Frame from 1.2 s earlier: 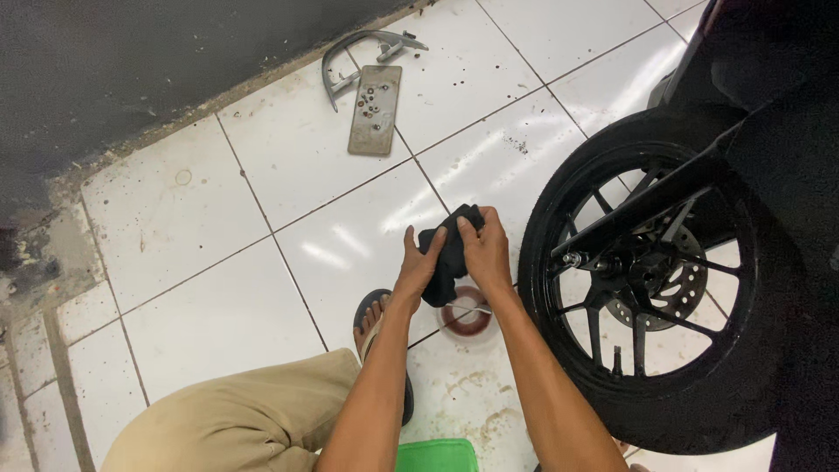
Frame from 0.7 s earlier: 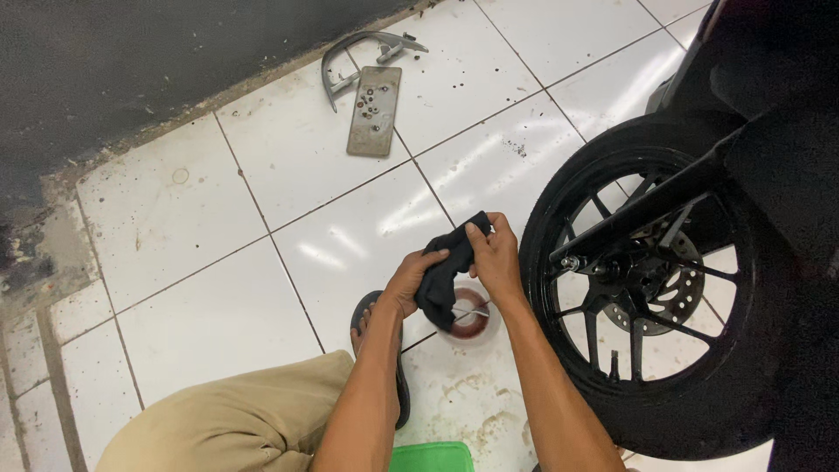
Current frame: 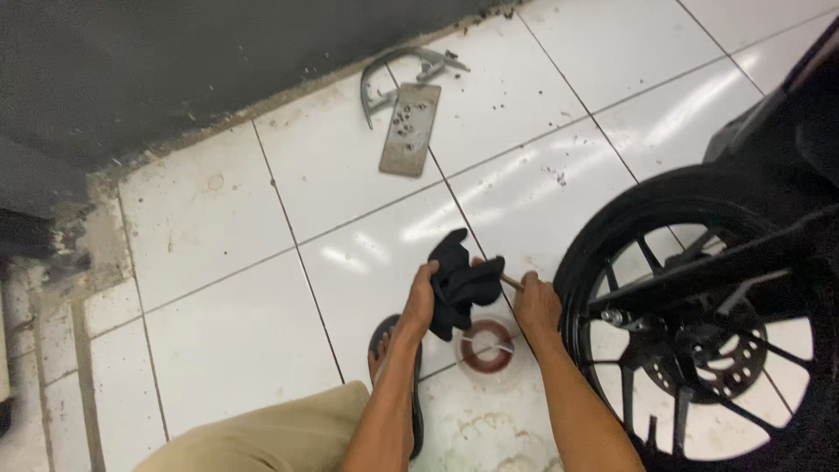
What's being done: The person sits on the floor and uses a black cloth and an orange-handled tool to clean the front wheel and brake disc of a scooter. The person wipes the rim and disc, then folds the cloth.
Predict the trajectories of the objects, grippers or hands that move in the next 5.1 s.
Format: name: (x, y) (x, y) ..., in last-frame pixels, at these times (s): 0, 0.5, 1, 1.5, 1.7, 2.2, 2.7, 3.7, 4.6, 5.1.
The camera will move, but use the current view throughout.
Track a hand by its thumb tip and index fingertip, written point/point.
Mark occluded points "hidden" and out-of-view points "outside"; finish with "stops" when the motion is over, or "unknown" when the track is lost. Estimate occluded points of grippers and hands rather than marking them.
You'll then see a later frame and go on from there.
black cloth: (460, 282) (450, 288) (480, 314) (508, 309) (508, 292) (505, 286) (505, 321) (508, 292) (496, 315) (506, 325)
orange-handled brush: (509, 281) (516, 350) (517, 362) (517, 378) stops
left hand: (438, 256)/(436, 258) (438, 261)/(433, 256) (457, 286)/(462, 284) (414, 262)/(418, 238) (414, 247)/(437, 237) (427, 254)/(412, 260) (483, 283)/(471, 298) (483, 266)/(479, 277) (477, 315)/(468, 301) (490, 319)/(482, 308)
right hand: (524, 290)/(526, 288) (528, 351)/(533, 346) (515, 304)/(511, 310) (579, 297)/(622, 276) (608, 298)/(614, 283) (592, 286)/(600, 286) (525, 289)/(535, 287) (563, 278)/(565, 265) (514, 321)/(519, 309) (538, 299)/(539, 292)

